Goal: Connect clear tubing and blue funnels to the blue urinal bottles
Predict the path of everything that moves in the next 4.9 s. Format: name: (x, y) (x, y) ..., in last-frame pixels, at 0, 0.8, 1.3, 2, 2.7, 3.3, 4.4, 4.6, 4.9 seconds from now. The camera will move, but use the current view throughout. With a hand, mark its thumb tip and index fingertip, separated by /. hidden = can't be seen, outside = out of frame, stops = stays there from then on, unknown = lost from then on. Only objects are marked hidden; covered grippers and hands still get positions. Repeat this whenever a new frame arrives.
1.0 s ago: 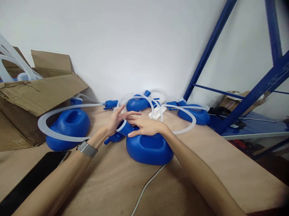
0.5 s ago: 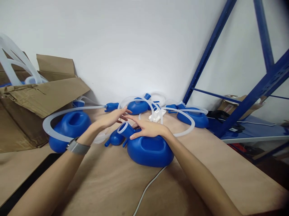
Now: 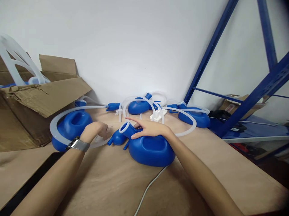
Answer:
blue funnel with handle and clear lid: (119, 139) (119, 139) (122, 136) (113, 119) hidden hidden hidden hidden (158, 118)
left hand: (105, 140)/(106, 133) (124, 127)/(125, 123) (124, 129)/(123, 120) (118, 111)/(111, 107) (122, 93)/(138, 86) (136, 106)/(151, 85) (129, 102)/(128, 110) (133, 106)/(131, 113) (135, 109)/(134, 115)
right hand: (131, 139)/(125, 117) (134, 132)/(129, 123) (135, 131)/(131, 115) (133, 121)/(132, 105) (140, 132)/(130, 105) (147, 129)/(140, 117) (153, 125)/(143, 100) (142, 114)/(137, 97) (140, 113)/(135, 98)

